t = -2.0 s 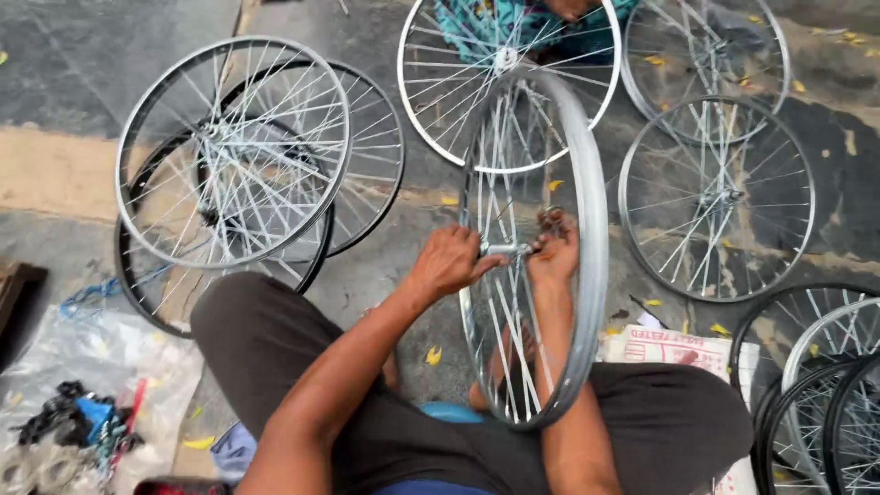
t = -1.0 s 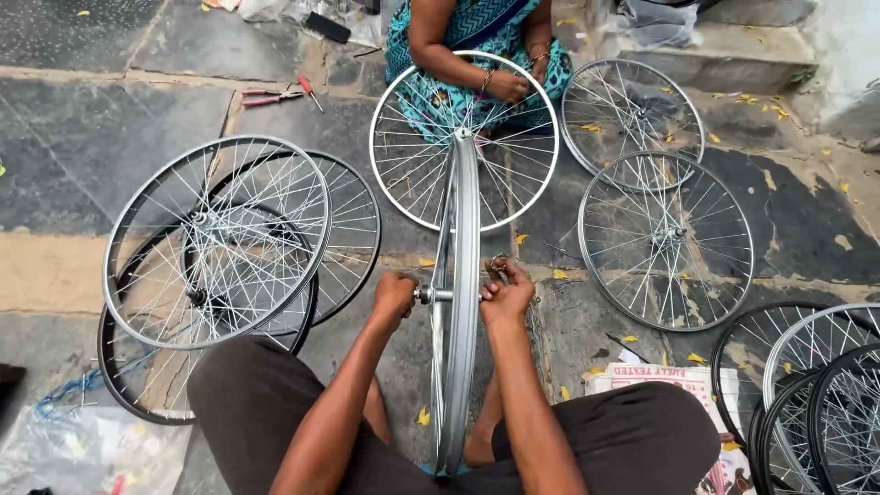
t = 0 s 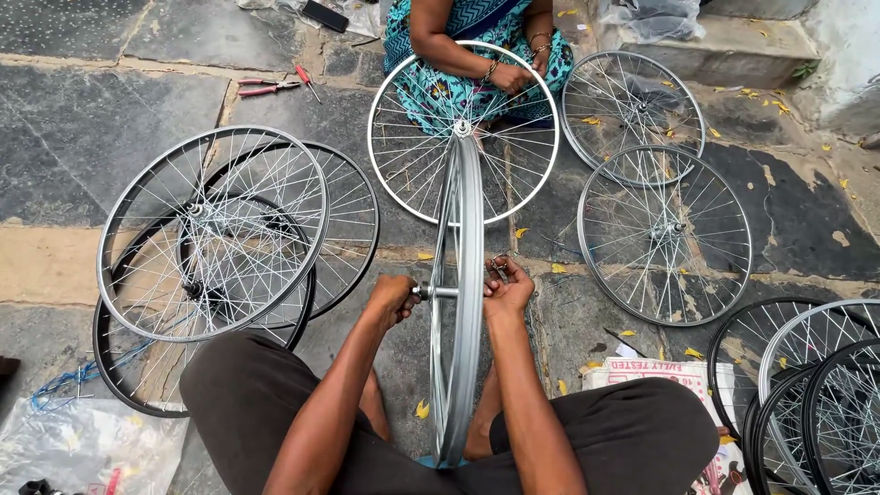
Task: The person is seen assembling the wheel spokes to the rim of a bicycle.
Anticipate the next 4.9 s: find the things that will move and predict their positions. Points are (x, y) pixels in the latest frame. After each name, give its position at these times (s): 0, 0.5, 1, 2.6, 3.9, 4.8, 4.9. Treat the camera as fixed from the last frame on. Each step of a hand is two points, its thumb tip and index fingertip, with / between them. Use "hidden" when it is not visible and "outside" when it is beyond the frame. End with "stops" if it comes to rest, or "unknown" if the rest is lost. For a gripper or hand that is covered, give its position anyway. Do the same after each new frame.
silver spoked bicycle wheel: (454, 292) (459, 291) (460, 291) (728, 255) (719, 281) stops
silver spoked bicycle wheel: (210, 228) (210, 228) (210, 228) hidden (135, 158) (446, 278) (452, 283)
right hand: (511, 260)/(503, 262) (515, 259)/(508, 259) (523, 255)/(514, 258) (631, 232)/(646, 218) (685, 375)/(672, 392) (465, 283)/(473, 292) (472, 285)/(473, 296)

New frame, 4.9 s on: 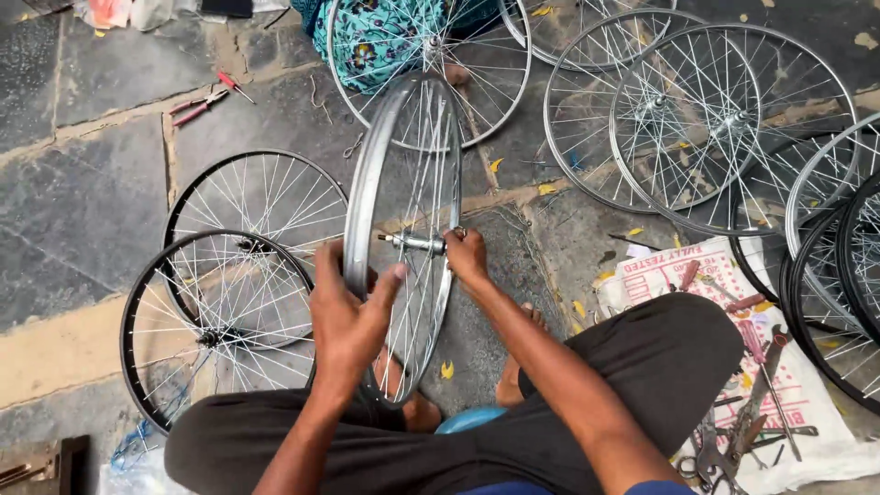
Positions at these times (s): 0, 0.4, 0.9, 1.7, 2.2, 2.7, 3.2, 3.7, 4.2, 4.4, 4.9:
silver spoked bicycle wheel: (408, 242) (410, 231) (432, 218) (425, 228) (408, 264) (420, 258) (394, 251) (373, 249) (372, 242) (380, 242) (390, 246)
small round metal spoke wrench: hidden hidden hidden (474, 224) (400, 309) (367, 326) (381, 303) (421, 289) (421, 285) (429, 286) (345, 55)
left hand: (379, 258)/(356, 252) (374, 335)/(336, 313) (406, 307)/(384, 274) (392, 317)/(342, 283) (305, 371)/(327, 387) (324, 360)/(347, 380) (311, 269)/(334, 269) (306, 150)/(294, 104) (277, 162)/(285, 110) (295, 124)/(295, 111) (335, 125)/(337, 121)
right hand: (447, 226)/(453, 236) (450, 219)/(459, 230) (461, 214)/(469, 229) (463, 226)/(475, 233) (401, 319)/(410, 294) (367, 352)/(370, 316) (382, 321)/(384, 308) (425, 296)/(418, 294) (426, 291)/(418, 296) (434, 289)/(426, 293) (353, 59)/(359, 68)

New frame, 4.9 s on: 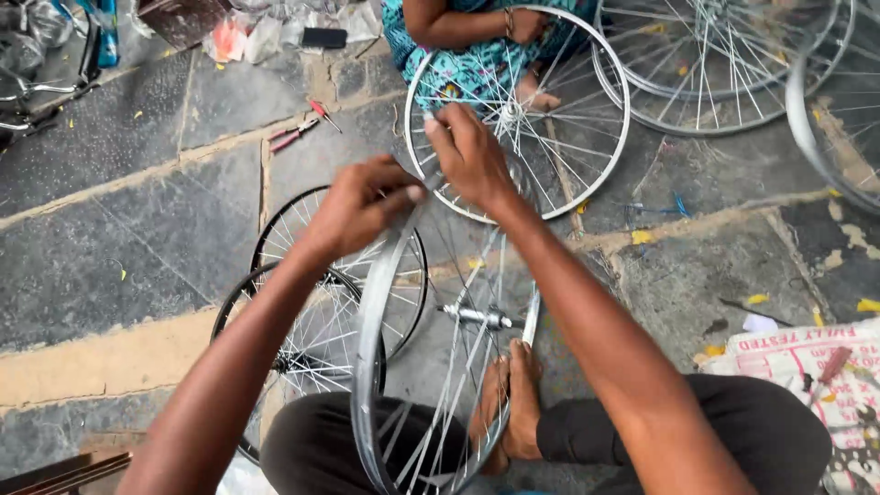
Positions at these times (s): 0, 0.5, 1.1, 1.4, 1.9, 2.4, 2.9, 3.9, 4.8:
silver spoked bicycle wheel: (461, 316) (425, 326) (425, 332) (432, 326) (444, 310) (447, 311) (447, 314) (449, 309) (456, 317)
small round metal spoke wrench: (429, 120) (414, 123) (427, 109) (519, 188) (565, 376) (548, 376) (553, 383) (590, 377) (566, 371)
left hand: (411, 197)/(415, 190) (420, 184)/(416, 202) (397, 240)/(399, 233) (442, 180)/(422, 175) (441, 152)/(449, 154) (446, 146)/(449, 152) (457, 143)/(450, 156) (411, 176)/(418, 185) (392, 243)/(401, 260)
right hand: (437, 126)/(443, 130) (418, 123)/(418, 136) (433, 109)/(432, 121) (555, 160)/(536, 171) (582, 356)/(567, 363) (567, 364)/(554, 372) (571, 377)/(558, 388) (611, 366)/(594, 373) (587, 364)/(568, 372)

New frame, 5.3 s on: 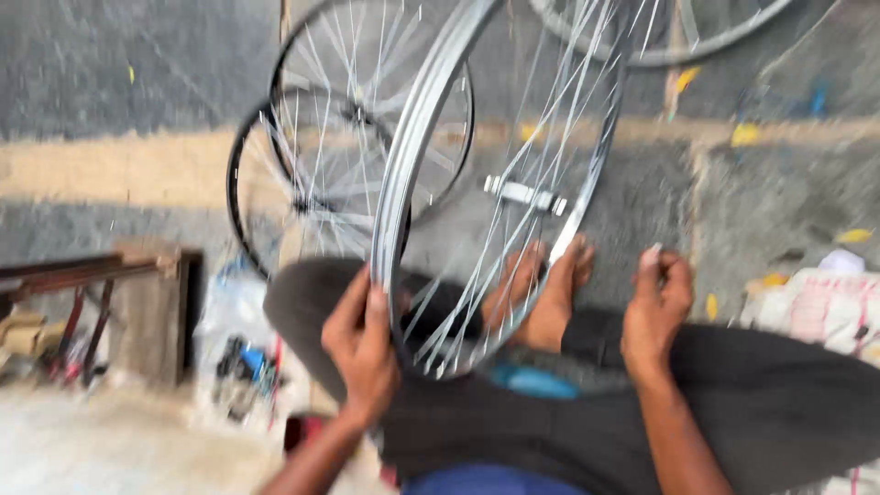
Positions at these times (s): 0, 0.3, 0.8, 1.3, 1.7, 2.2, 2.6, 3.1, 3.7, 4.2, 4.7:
silver spoked bicycle wheel: (512, 193) (520, 217) (522, 228) (540, 250) (569, 224) (493, 256) (513, 242) (514, 264) (537, 247) (560, 198) (545, 205)
small round metal spoke wrench: (656, 256) (696, 113) outside (607, 41) (552, 111) (488, 165) (460, 199) (524, 121) (514, 128) outside (562, 255)
left hand: (382, 288)/(382, 263) (429, 328)/(412, 316) (408, 307)/(429, 276) (482, 331)/(490, 297) (505, 304)/(521, 291) (479, 308)/(462, 271) (492, 297)/(493, 266) (493, 328)/(477, 286) (507, 297)/(508, 276) (524, 314)/(495, 262) (499, 319)/(470, 278)
right hand: (649, 257)/(644, 260) (688, 130)/(678, 119) outside (610, 39)/(632, 37) (536, 131)/(576, 115) (487, 190)/(518, 173) (453, 223)/(476, 206) (520, 136)/(549, 125) (510, 137)/(539, 125) outside (576, 264)/(591, 254)

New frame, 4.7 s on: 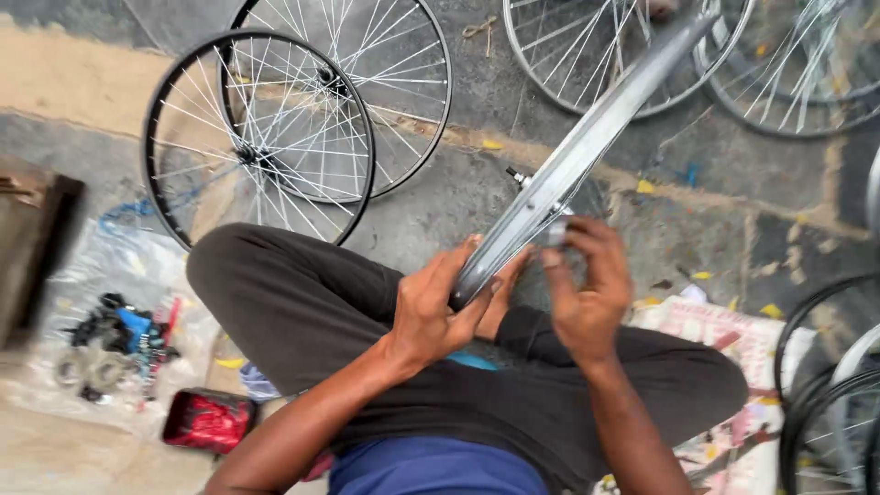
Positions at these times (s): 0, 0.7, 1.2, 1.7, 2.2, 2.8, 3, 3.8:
small round metal spoke wrench: (557, 234) (496, 271) (467, 260) (430, 264) (456, 260) (434, 263) (425, 266) (430, 259)
left hand: (486, 285)/(472, 239) (441, 273)/(430, 283) (429, 265)/(423, 260) (411, 262)/(407, 257) (416, 270)/(418, 260) (404, 264)/(406, 251) (401, 260)/(403, 252) (397, 257)/(400, 251)
right hand: (568, 243)/(583, 236) (478, 290)/(513, 257) (463, 278)/(481, 238) (424, 271)/(427, 248) (442, 280)/(457, 260) (444, 280)/(441, 243) (437, 275)/(437, 236) (434, 277)/(444, 245)

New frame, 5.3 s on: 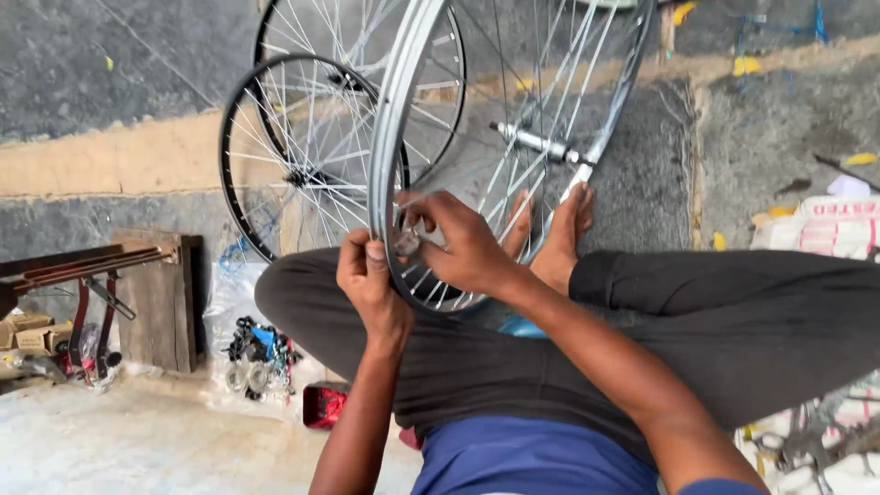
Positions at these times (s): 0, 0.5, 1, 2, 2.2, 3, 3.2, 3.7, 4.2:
small round metal spoke wrench: (406, 243) (395, 239) (393, 250) (436, 205) (406, 247) (409, 252) (408, 239) (406, 246) (407, 251)
left hand: (370, 244)/(379, 238) (359, 243)/(372, 232) (359, 241)/(372, 234) (370, 241)/(380, 260) (373, 252)/(387, 255) (372, 251)/(380, 230) (371, 249)/(382, 232) (373, 251)/(388, 239) (374, 249)/(387, 243)
right hand: (412, 249)/(406, 219) (407, 262)/(394, 230) (407, 254)/(392, 220) (434, 234)/(444, 203) (422, 275)/(405, 233) (424, 259)/(406, 219) (414, 263)/(413, 231) (423, 265)/(413, 244) (405, 278)/(397, 233)

